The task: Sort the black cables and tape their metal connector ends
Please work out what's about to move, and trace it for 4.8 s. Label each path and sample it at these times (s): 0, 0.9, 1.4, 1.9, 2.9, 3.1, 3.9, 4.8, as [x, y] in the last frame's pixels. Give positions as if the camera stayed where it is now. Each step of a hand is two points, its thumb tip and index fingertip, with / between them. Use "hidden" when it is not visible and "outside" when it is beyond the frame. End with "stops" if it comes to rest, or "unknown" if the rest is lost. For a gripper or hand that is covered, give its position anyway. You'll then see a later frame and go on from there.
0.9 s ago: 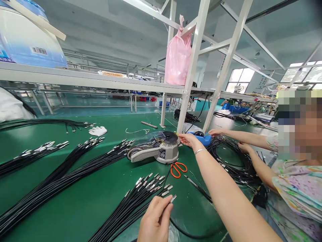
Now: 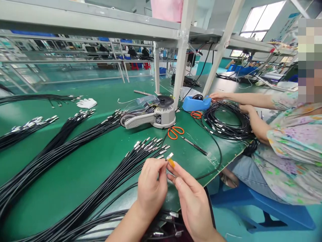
left hand: [164, 167]/[168, 166] [162, 168]/[171, 164] [162, 167]/[170, 159] [163, 164]/[167, 158] [167, 169]/[173, 165] [166, 167]/[170, 163] [165, 170]/[174, 168] [166, 169]/[174, 162]

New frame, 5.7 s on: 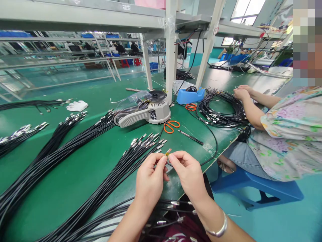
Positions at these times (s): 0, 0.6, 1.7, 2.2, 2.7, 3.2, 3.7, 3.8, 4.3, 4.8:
black cable with metal connector: [168, 153] [169, 152] [183, 164] [179, 165] [188, 166] [191, 167] [199, 192] stops
piece of yellow tape: [167, 155] [168, 155] [183, 163] [185, 161] hidden hidden hidden hidden hidden hidden
left hand: [167, 158]/[168, 162] [168, 158]/[169, 167] [182, 168]/[185, 169] [169, 175]/[172, 176] [187, 168]/[186, 180] [191, 168]/[189, 181] [158, 156]/[160, 156] [154, 154]/[155, 155] stops
right hand: [171, 157]/[170, 161] [171, 157]/[170, 161] [185, 163]/[185, 166] [188, 159]/[189, 163] [191, 162]/[193, 167] [192, 165]/[194, 169] [203, 187]/[207, 195] [206, 181]/[209, 190] [164, 149]/[164, 153] [158, 148]/[159, 152]

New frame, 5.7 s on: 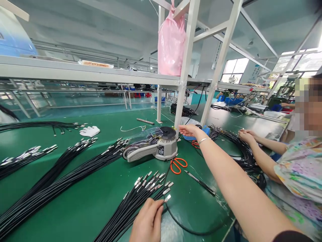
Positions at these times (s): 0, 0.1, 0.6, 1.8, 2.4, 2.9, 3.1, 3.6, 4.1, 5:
black cable with metal connector: [167, 199] [166, 196] [168, 196] [170, 207] [170, 206] [170, 205] [170, 204] [171, 205] [172, 208] [173, 213]
piece of yellow tape: hidden [175, 129] [187, 164] [172, 216] [172, 216] [172, 215] [172, 213] [172, 212] [171, 211] [172, 216]
left hand: [161, 208]/[164, 203] [160, 208]/[164, 199] [164, 205]/[168, 196] [163, 221]/[172, 215] [163, 222]/[171, 211] [162, 223]/[171, 210] [162, 221]/[170, 207] [165, 218]/[169, 206] [166, 219]/[169, 215] [171, 222]/[170, 233]
right hand: [179, 126]/[178, 128] [177, 125]/[176, 127] [189, 162]/[185, 162] outside/[173, 218] [177, 241]/[174, 219] [177, 241]/[173, 219] [177, 239]/[173, 217] [182, 225]/[175, 218] [175, 218]/[174, 224] [175, 221]/[175, 227]

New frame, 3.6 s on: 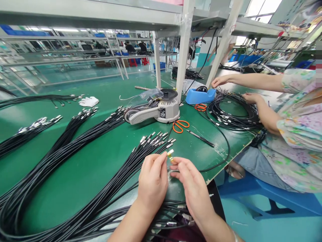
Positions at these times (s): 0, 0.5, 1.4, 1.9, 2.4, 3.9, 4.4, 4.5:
black cable with metal connector: [170, 153] [170, 155] [172, 157] [173, 171] [178, 166] [193, 184] [192, 179] [191, 181]
piece of yellow tape: [171, 157] [169, 157] [170, 159] [172, 174] [180, 165] hidden hidden hidden
left hand: [165, 162]/[167, 153] [165, 162]/[168, 159] [170, 163]/[169, 170] [172, 176]/[167, 188] [178, 170]/[178, 175] [194, 187]/[192, 192] [192, 183]/[191, 195] [191, 184]/[190, 196]
right hand: [179, 165]/[173, 161] [173, 161]/[172, 165] [173, 162]/[173, 166] [173, 172]/[175, 170] [185, 163]/[181, 160] [198, 185]/[198, 183] [195, 183]/[196, 184] [194, 184]/[195, 185]

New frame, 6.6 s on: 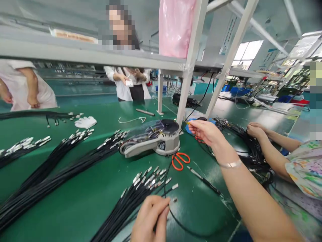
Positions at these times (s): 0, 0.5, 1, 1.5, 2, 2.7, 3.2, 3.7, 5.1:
black cable with metal connector: hidden [181, 205] [181, 209] [182, 209] [183, 209] [182, 205] [184, 209] [184, 212] [197, 236]
piece of yellow tape: [190, 126] [185, 217] [184, 219] [185, 221] [185, 222] [181, 213] [185, 215] [182, 215] [199, 233]
right hand: [188, 125]/[187, 127] outside/[189, 222] outside/[187, 222] outside/[187, 222] outside/[188, 223] outside/[191, 217] [189, 221]/[186, 223] [188, 220]/[185, 223] [204, 226]/[200, 226]

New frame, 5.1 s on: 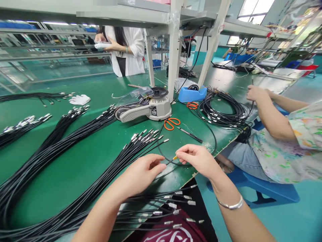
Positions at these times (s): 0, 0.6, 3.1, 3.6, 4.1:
piece of yellow tape: hidden hidden [180, 94] [169, 151] [167, 150]
left hand: [166, 164]/[169, 162] [176, 164]/[177, 172] unknown
right hand: [178, 153]/[177, 155] [182, 159]/[183, 162] [178, 93]/[177, 97] [174, 167]/[172, 154] [171, 166]/[169, 153]

